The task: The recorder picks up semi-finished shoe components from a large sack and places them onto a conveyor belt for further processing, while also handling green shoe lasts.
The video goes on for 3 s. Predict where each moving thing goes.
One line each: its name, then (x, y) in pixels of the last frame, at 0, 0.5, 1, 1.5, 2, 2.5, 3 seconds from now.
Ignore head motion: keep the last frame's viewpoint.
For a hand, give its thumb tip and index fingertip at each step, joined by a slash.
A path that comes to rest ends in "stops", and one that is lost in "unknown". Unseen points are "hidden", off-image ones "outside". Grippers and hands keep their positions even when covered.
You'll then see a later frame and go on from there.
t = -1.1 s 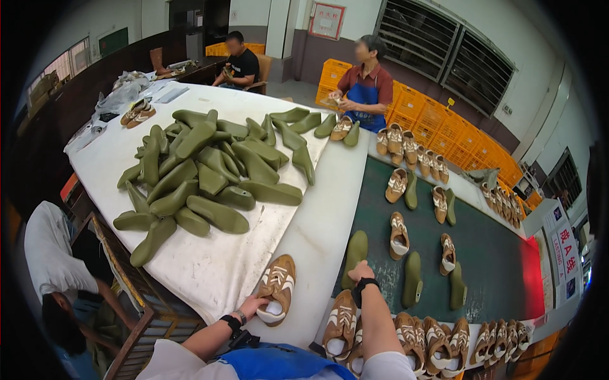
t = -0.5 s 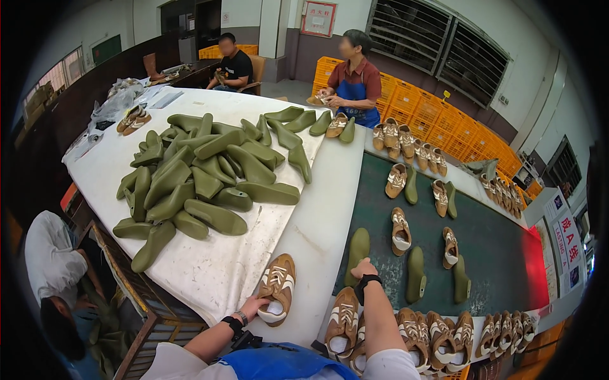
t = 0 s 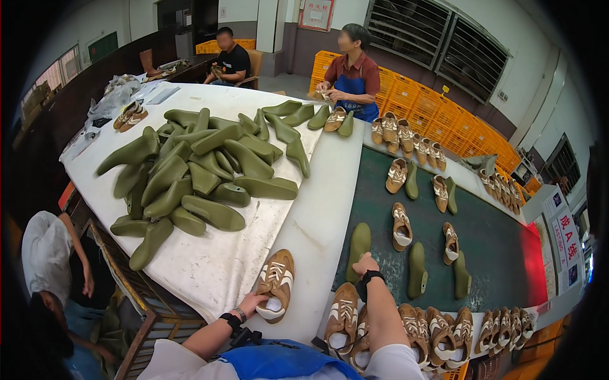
brown sneaker with white stripes: (275, 285) (277, 284) (274, 284) (252, 286) (249, 294) (263, 299) (367, 212)
green shoe last: (359, 250) (360, 249) (362, 277) stops
left hand: (268, 297)/(271, 293) (269, 295)/(272, 292) (270, 294)/(272, 290) (212, 249)/(241, 247) (217, 264)/(233, 264) (240, 266)/(243, 271) (255, 308)/(250, 304)
right hand: (356, 265)/(366, 259) (358, 262)/(367, 255) (274, 304)/(277, 293) (274, 330)/(281, 316) (278, 336)/(286, 323) (279, 336)/(289, 324) (402, 229)/(385, 227)

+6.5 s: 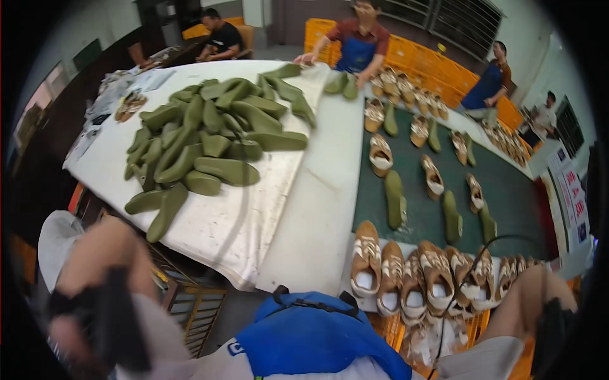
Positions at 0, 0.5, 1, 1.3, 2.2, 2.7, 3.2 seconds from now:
green shoe last: (226, 171) (226, 171) (226, 171) (226, 171) (274, 193) (282, 221) (279, 232)
green shoe last: (243, 150) (243, 150) (243, 150) (243, 150) (243, 150) (239, 153) (303, 180)
green shoe last: (278, 141) (278, 141) (278, 141) (271, 136) (288, 124) stops

